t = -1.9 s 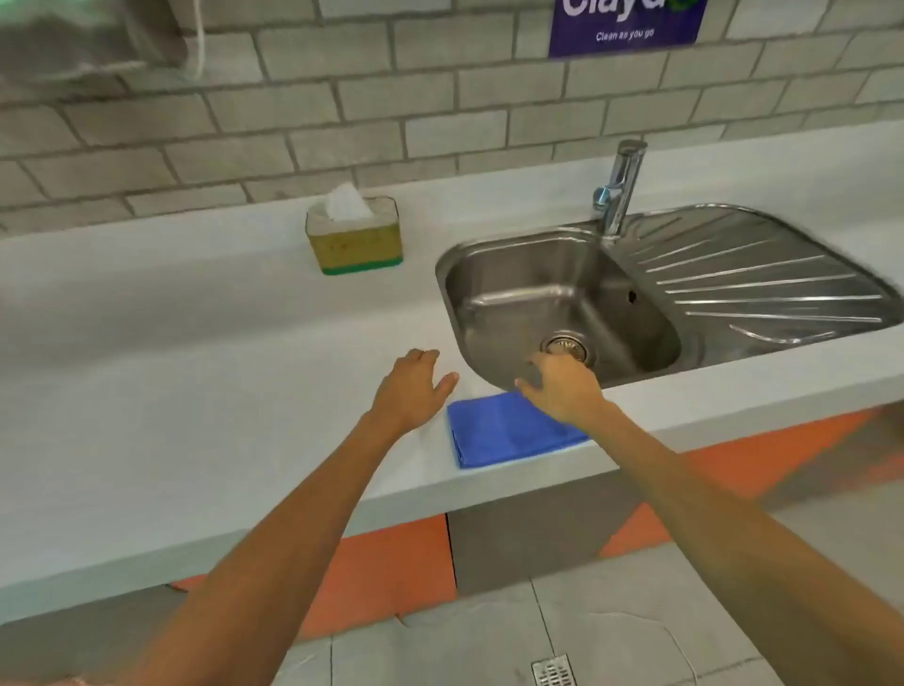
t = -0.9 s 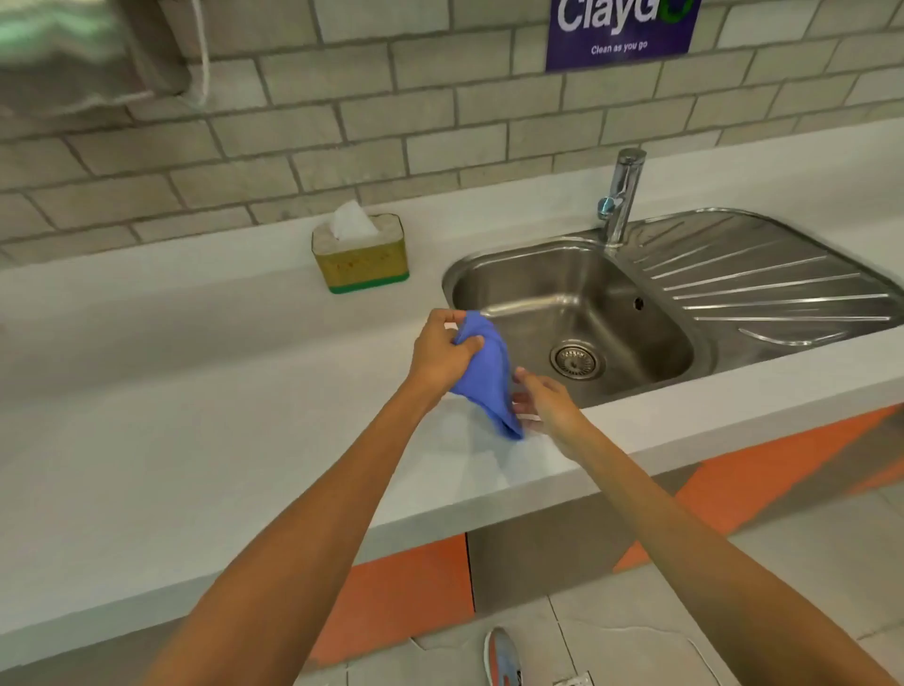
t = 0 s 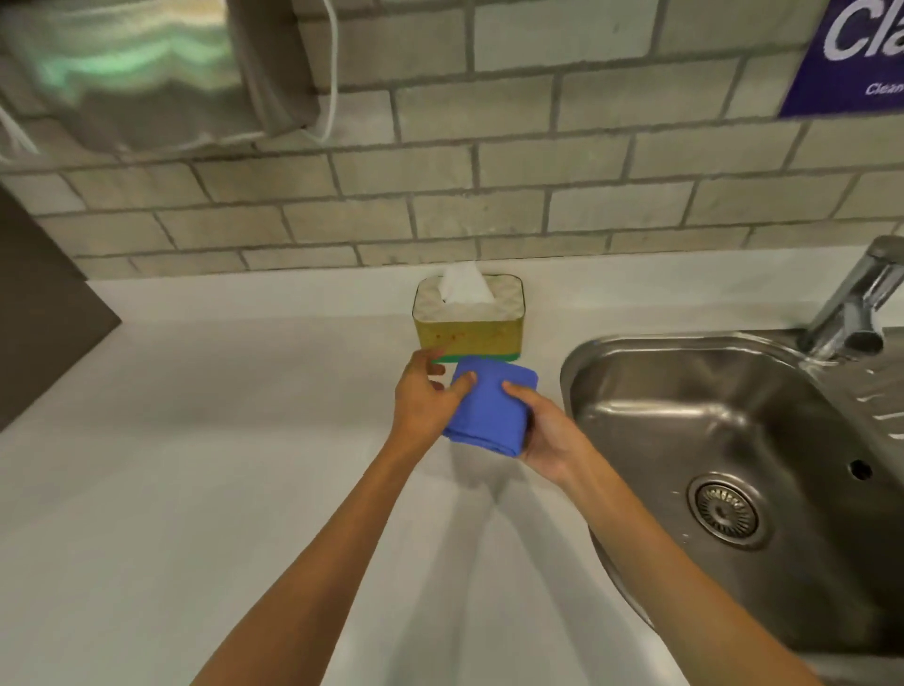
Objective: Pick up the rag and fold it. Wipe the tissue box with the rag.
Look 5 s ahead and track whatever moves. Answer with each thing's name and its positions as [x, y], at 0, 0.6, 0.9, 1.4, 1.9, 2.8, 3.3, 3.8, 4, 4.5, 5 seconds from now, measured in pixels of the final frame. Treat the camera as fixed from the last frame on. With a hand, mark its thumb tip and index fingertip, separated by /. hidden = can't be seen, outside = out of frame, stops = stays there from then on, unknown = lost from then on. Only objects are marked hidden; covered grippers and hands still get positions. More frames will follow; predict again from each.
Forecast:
blue rag: [492, 405] [394, 378] [385, 329] [403, 324] [379, 386] [386, 389] [399, 389] [421, 392] [421, 395] [431, 392] [423, 389]
yellow-green tissue box: [469, 317] [469, 317] [469, 317] [472, 323] [469, 404] [475, 417] [481, 416] stops
left hand: [469, 370]/[440, 351] [378, 366]/[402, 369] [388, 313]/[392, 319] [414, 317]/[418, 325] [392, 375]/[401, 389] [405, 391]/[410, 396] [426, 390]/[397, 376] [430, 390]/[410, 350] [451, 393]/[419, 351] [463, 392]/[415, 353] [448, 390]/[429, 355]
right hand: [497, 384]/[484, 387] [522, 339]/[526, 345] [525, 313]/[537, 310] [517, 321]/[509, 323] [526, 387]/[529, 390] [532, 371]/[507, 383] [524, 376]/[504, 389] [527, 374]/[507, 386] [527, 374]/[507, 388] [522, 375]/[507, 390] [527, 381]/[510, 389]

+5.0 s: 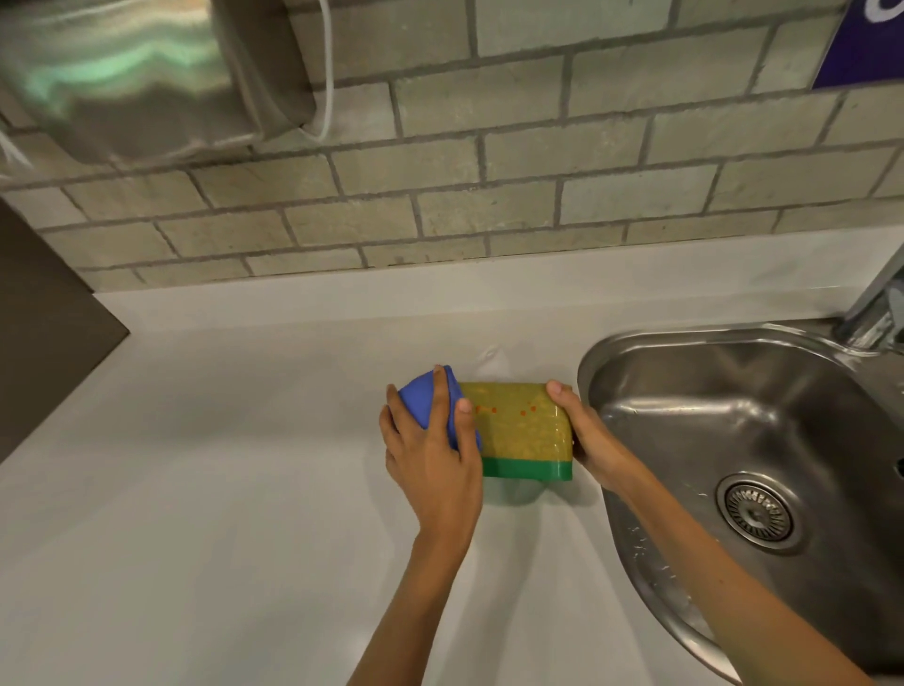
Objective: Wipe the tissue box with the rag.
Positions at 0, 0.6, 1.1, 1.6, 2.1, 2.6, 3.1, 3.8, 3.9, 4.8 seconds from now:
blue rag: [434, 402] [451, 396] [462, 396] [472, 389] [465, 387] [451, 384] [474, 407] [426, 452] [424, 450] [423, 424]
yellow-green tissue box: [501, 429] [500, 422] [504, 419] [499, 412] [504, 406] [494, 402] [493, 388] [478, 409] [478, 412] [503, 402]
left hand: [461, 401]/[440, 364] [486, 393]/[476, 361] [496, 399]/[487, 367] [506, 394]/[496, 359] [493, 389]/[482, 354] [463, 384]/[449, 352] [481, 404]/[448, 379] [436, 441]/[410, 424] [440, 437]/[406, 428] [434, 405]/[418, 386]
right hand: [545, 388]/[526, 394] [545, 382]/[528, 390] [540, 380]/[531, 389] [543, 376]/[529, 393] [549, 374]/[532, 390] [538, 373]/[532, 385] [495, 372]/[547, 346] [480, 485]/[532, 420] [479, 491]/[531, 429] [589, 371]/[589, 354]

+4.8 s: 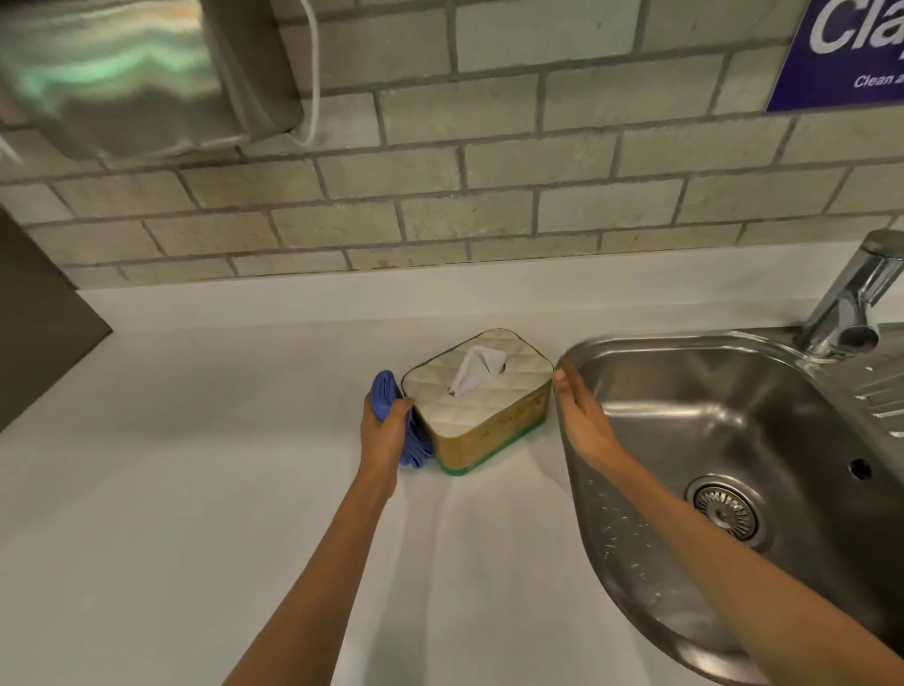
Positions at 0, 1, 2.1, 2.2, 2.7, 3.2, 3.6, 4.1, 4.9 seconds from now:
blue rag: [400, 420] [411, 447] [404, 406] [401, 395] [417, 386] [415, 395] [441, 425] [468, 409] [431, 388]
yellow-green tissue box: [477, 399] [489, 431] [488, 412] [488, 414] [486, 411] [480, 408] stops
left hand: [410, 401]/[395, 383] [417, 393]/[425, 408] [404, 366]/[416, 388] [405, 371]/[399, 371] [447, 389]/[436, 356] [441, 405]/[436, 372] [483, 444]/[479, 410] [513, 429]/[504, 395] [458, 391]/[451, 359]
right hand: [559, 370]/[561, 355] [546, 398]/[563, 395] [536, 357]/[509, 386] [538, 363]/[511, 388] [528, 364]/[503, 386] [522, 366]/[501, 388] [525, 366]/[499, 389] [528, 369]/[504, 390] [522, 374]/[509, 391]

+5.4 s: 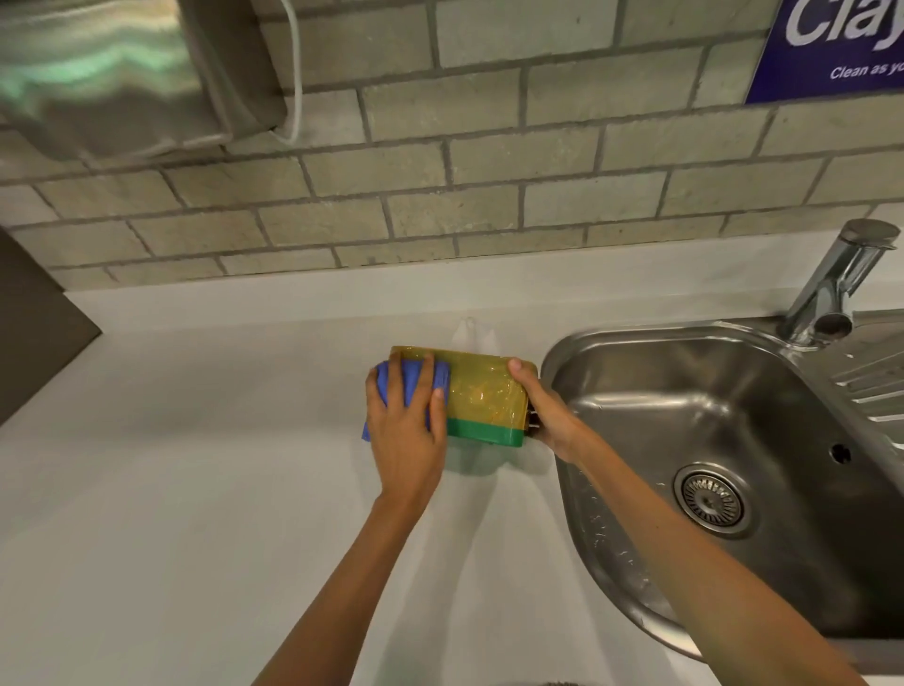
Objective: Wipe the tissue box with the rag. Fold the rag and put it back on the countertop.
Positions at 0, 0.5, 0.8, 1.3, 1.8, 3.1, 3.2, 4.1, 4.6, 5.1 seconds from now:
blue rag: [411, 388] [459, 378] [476, 398] [433, 398] [412, 413] [409, 472] [411, 481] [441, 534] [547, 559] outside
yellow-green tissue box: [463, 395] [461, 388] [458, 390] [456, 385] [450, 387] [434, 385] stops
left hand: [432, 388]/[426, 357] [488, 379]/[477, 343] [512, 410]/[499, 373] [454, 395]/[426, 359] [441, 389]/[404, 398] [380, 440]/[401, 437] [382, 447]/[413, 446] [415, 515]/[437, 522] [490, 511]/[505, 517] [633, 627]/[628, 643]
right hand: [507, 364]/[497, 374] [520, 356]/[499, 377] [520, 359]/[497, 383] [480, 362]/[492, 372] [477, 378]/[502, 369] [444, 470]/[445, 421] [428, 479]/[434, 435] [488, 495]/[488, 500] [633, 521]/[628, 524] [819, 684]/[823, 678]

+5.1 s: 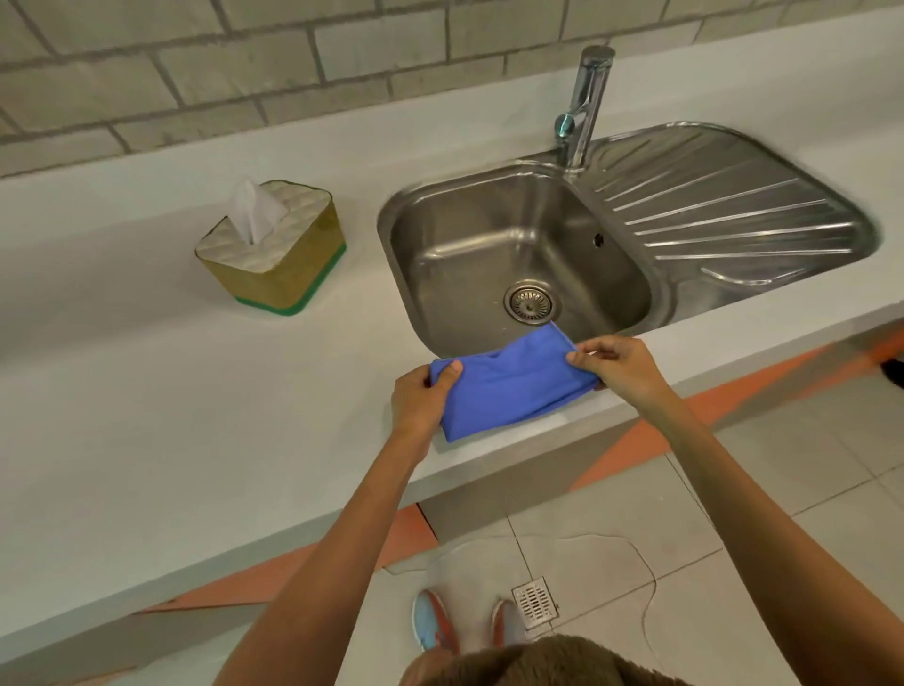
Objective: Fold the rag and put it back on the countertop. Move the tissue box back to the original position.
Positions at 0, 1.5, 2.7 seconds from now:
blue rag: [511, 383] [502, 408] hidden
yellow-green tissue box: [271, 246] [271, 246] [278, 187]
left hand: [456, 361]/[458, 377] [264, 287]/[247, 294] [223, 186]/[224, 196]
right hand: [565, 355]/[570, 355] [365, 243]/[379, 238] [305, 185]/[334, 173]

